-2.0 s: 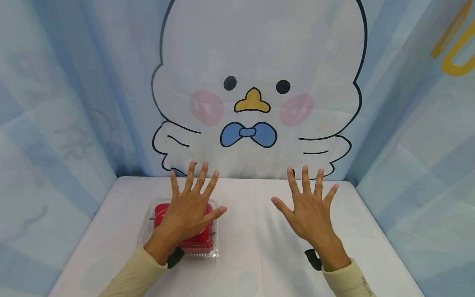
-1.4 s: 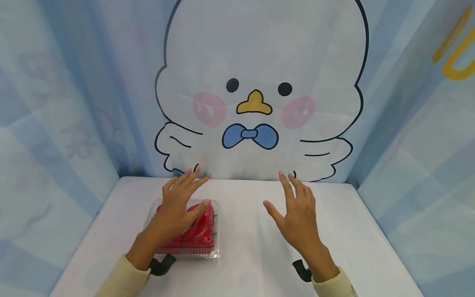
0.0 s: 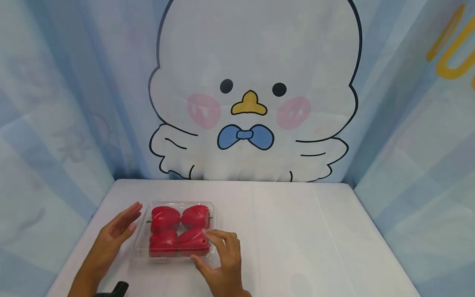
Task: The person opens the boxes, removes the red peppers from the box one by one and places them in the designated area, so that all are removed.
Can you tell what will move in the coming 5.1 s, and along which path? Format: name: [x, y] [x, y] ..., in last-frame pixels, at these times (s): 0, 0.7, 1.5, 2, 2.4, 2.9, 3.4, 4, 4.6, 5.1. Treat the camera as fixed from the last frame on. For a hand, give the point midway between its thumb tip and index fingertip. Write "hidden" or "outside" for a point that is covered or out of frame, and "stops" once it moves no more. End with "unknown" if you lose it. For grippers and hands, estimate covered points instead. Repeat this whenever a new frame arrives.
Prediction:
left hand: [141, 211] [142, 219] [143, 222] [143, 223] [143, 223] [142, 222] [148, 227] [148, 229] [149, 229] [151, 226]
right hand: [199, 240] [166, 259] [164, 258] [169, 255] [169, 255] [167, 254] [168, 248] [171, 234] [172, 220] [180, 205]

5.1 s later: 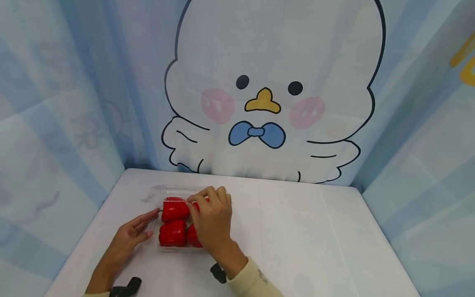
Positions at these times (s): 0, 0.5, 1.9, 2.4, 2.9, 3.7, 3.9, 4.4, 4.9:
clear plastic clamshell box: [187, 216] [188, 213] [192, 208] [191, 206] [191, 206] [190, 212] stops
right hand: [191, 198] [208, 185] [227, 176] [227, 173] [228, 174] [227, 181] [227, 183] [228, 182] [224, 181]

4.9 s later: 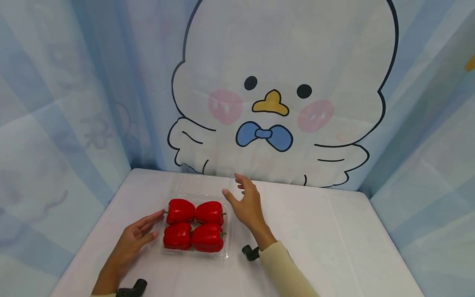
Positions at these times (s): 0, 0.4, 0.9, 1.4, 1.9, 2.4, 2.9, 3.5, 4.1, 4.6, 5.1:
red bell pepper: [207, 238] [207, 238] [207, 238] [207, 238] [207, 237] [207, 235] [208, 232] [221, 218] [239, 208] [248, 211] [250, 214]
right hand: [231, 182] [224, 200] [216, 221] [209, 233] [210, 233] [212, 230] [212, 227] [224, 215] [243, 205] [252, 207] [254, 211]

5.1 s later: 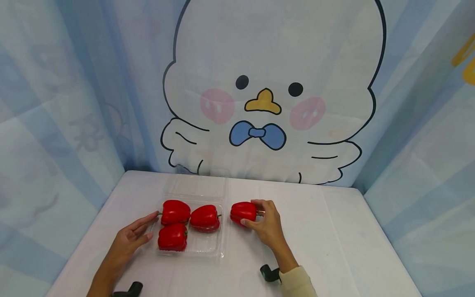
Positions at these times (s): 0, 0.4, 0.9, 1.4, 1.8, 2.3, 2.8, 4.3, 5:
red bell pepper: [205, 218] [205, 218] [205, 218] [205, 218] [205, 218] [205, 218] [202, 216] [212, 212] [230, 204]
right hand: [248, 210] [248, 210] [246, 211] [240, 204] [225, 207] [210, 213] [207, 216] [215, 211] [232, 205]

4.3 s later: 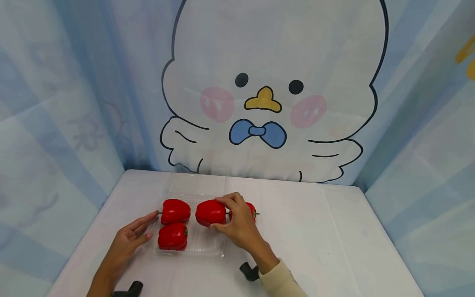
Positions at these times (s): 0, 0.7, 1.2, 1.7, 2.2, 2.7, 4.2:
red bell pepper: [211, 213] [228, 206] [240, 203] [252, 203] [263, 205] [273, 209] [278, 220]
right hand: [215, 211] [232, 205] [244, 202] [256, 202] [267, 204] [277, 208] [282, 216]

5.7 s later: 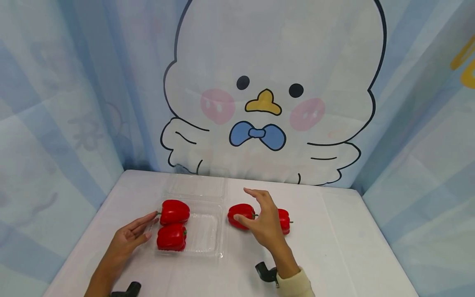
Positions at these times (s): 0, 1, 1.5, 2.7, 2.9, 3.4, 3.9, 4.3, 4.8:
right hand: [241, 201] [209, 211] [197, 220] [173, 231] stops

